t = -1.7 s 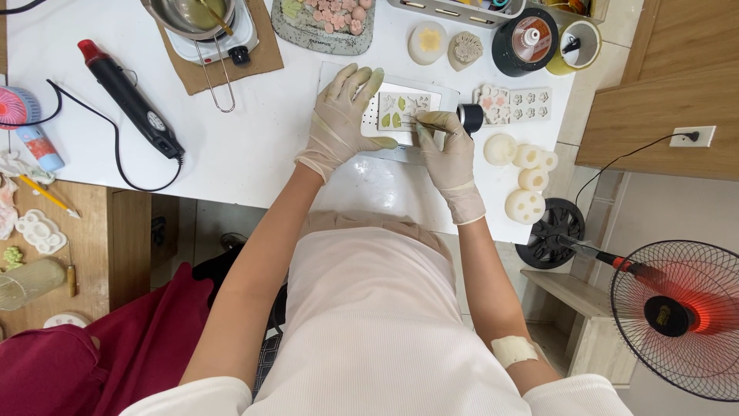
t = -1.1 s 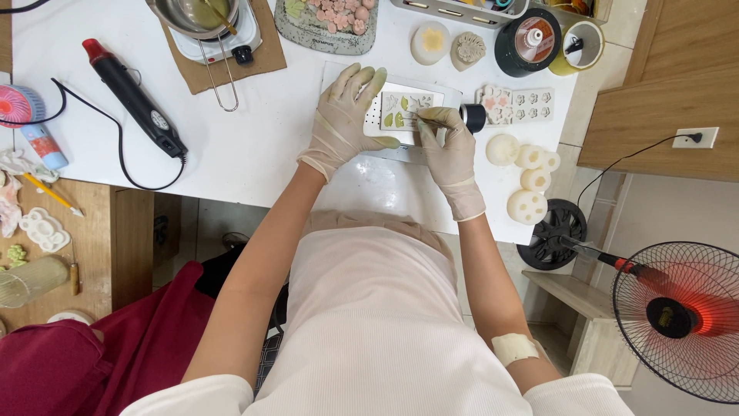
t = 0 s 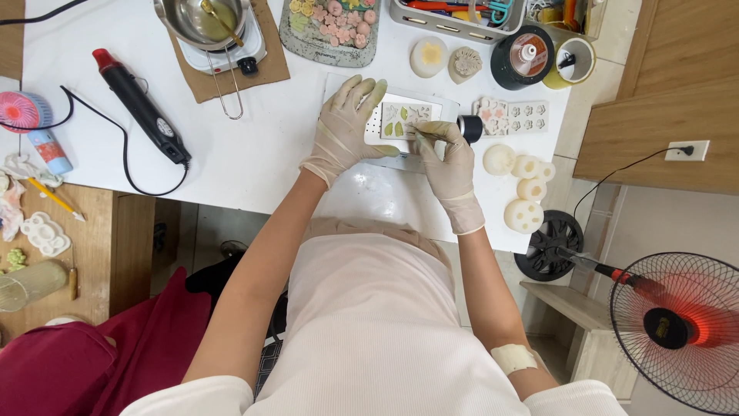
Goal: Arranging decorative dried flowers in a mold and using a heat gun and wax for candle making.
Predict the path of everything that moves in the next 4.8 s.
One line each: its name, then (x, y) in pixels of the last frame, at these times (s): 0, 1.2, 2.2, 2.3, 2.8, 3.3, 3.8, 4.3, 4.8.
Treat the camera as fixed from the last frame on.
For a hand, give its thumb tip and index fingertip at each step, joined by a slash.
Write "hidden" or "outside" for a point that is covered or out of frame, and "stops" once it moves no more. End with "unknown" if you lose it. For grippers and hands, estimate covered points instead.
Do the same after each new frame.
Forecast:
curved metal tweezers: (427, 135) outside outside (340, 3) (527, 157) (494, 175) (468, 152) (439, 128) (437, 131)
left hand: (393, 156)/(381, 83) (392, 136)/(371, 88) (395, 149)/(380, 97) (394, 153)/(385, 97) (403, 159)/(396, 86) (399, 158)/(392, 86) (399, 160)/(389, 91) stops
right hand: (419, 139)/(423, 130) outside outside (328, 10)/outside (511, 153)/(515, 144) (479, 171)/(483, 164) (455, 155)/(464, 146) (428, 131)/(435, 120) (427, 135)/(431, 125)

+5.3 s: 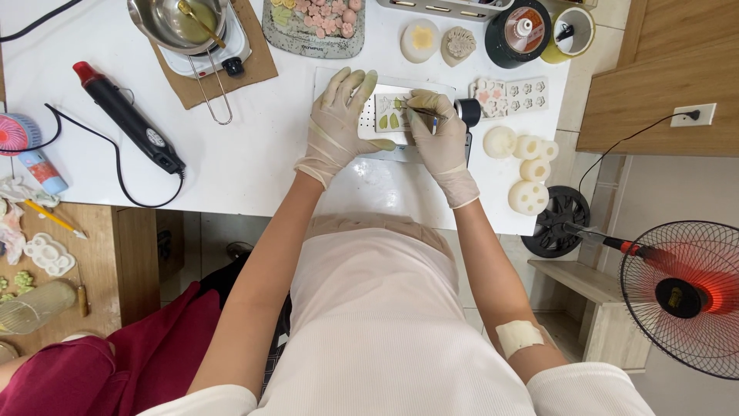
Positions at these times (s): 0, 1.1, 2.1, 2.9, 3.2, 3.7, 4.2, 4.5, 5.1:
curved metal tweezers: (423, 111) (426, 105) (442, 91) outside outside outside outside outside (474, 107)
left hand: (390, 149)/(371, 73) (391, 148)/(372, 75) (390, 147)/(369, 73) (372, 108)/(355, 71) (377, 118)/(361, 68) (381, 115)/(365, 61) (385, 122)/(368, 64) (388, 138)/(365, 89) (389, 151)/(373, 77)
right hand: (410, 113)/(415, 105) (410, 106)/(416, 96) (425, 93)/(433, 83) outside/(252, 14) outside/(243, 7) outside/(242, 9) outside outside (460, 105)/(462, 99)

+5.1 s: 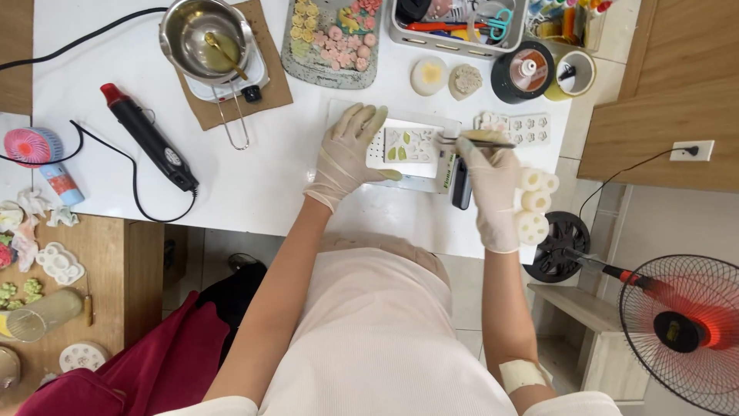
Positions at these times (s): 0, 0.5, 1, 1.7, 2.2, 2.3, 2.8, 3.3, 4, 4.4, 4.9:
curved metal tweezers: (477, 143) (430, 157) (427, 162) (426, 164) (425, 161) (426, 162) (428, 158) (427, 157) (428, 153) (436, 154) (450, 146)
right hand: (464, 141)/(466, 135) (421, 161)/(425, 152) (415, 166)/(419, 159) (414, 166)/(418, 160) (416, 164)/(420, 158) (415, 164)/(420, 158) (415, 161)/(420, 155) (415, 159)/(419, 153) (415, 155)/(420, 148) (422, 154)/(427, 148) (439, 137)/(432, 142)

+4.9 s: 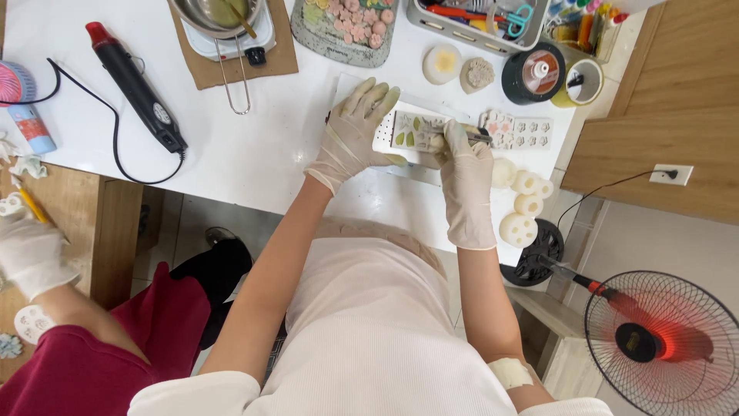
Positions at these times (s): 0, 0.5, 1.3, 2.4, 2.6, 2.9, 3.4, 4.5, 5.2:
curved metal tweezers: (464, 135) (398, 53) outside outside outside outside (322, 4) (295, 47) (280, 61)
steel melting pot with wire handle: (217, 8) (217, 8) (217, 8) (217, 8) (217, 8) (217, 8) (217, 8) (217, 8) outside
small gold spoon: (241, 20) (241, 20) (241, 20) (241, 20) (241, 20) (241, 20) (241, 20) (241, 20) (216, 23)
left hand: (401, 166)/(395, 89) (303, 140)/(281, 116) (291, 132)/(278, 111) (289, 127)/(274, 100) (287, 126)/(272, 97) (287, 125)/(271, 97) (285, 124)/(269, 94) (228, 58)/(187, 28) (197, 59)/(161, 41)
right hand: (454, 125)/(446, 129) (382, 42)/(376, 60) outside outside outside outside outside/(309, 15) (304, 42)/(304, 29) (263, 57)/(262, 53)

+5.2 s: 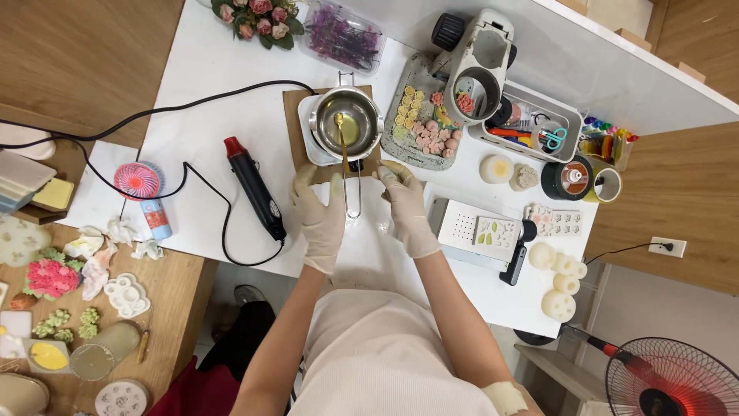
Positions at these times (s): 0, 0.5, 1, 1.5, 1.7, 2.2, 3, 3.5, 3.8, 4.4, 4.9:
curved metal tweezers: (395, 173) (378, 165) (396, 187) (540, 253) (604, 258) (573, 249) (566, 265) (549, 271) (544, 267) (545, 250) (532, 213)
silicone leaf mold with green leaves: (495, 233) (495, 233) (495, 233) (495, 233) (495, 233) (495, 233) (495, 233) (589, 261) (605, 266) (597, 252) (594, 254)
steel melting pot with wire handle: (345, 124) (343, 125) (345, 123) (367, 125) stops
small gold spoon: (343, 141) (339, 142) (341, 143) (361, 147) stops
left hand: (343, 181)/(316, 167) (342, 185)/(366, 193) (340, 187)/(364, 193) (353, 187)/(372, 195) (335, 188)/(339, 199) (433, 231)/(422, 216) (480, 254)/(492, 207) (482, 260)/(499, 210) (481, 259)/(497, 212) (477, 262)/(489, 217) (477, 282)/(482, 238)
right hand: (382, 171)/(378, 165) (372, 164)/(377, 157) (393, 188)/(399, 178) (542, 253)/(534, 243) (626, 272)/(608, 253) (568, 255)/(586, 252) (592, 263)/(577, 271) (563, 272)/(546, 262) (559, 268)/(543, 258) (559, 249)/(543, 240) (552, 208)/(526, 204)

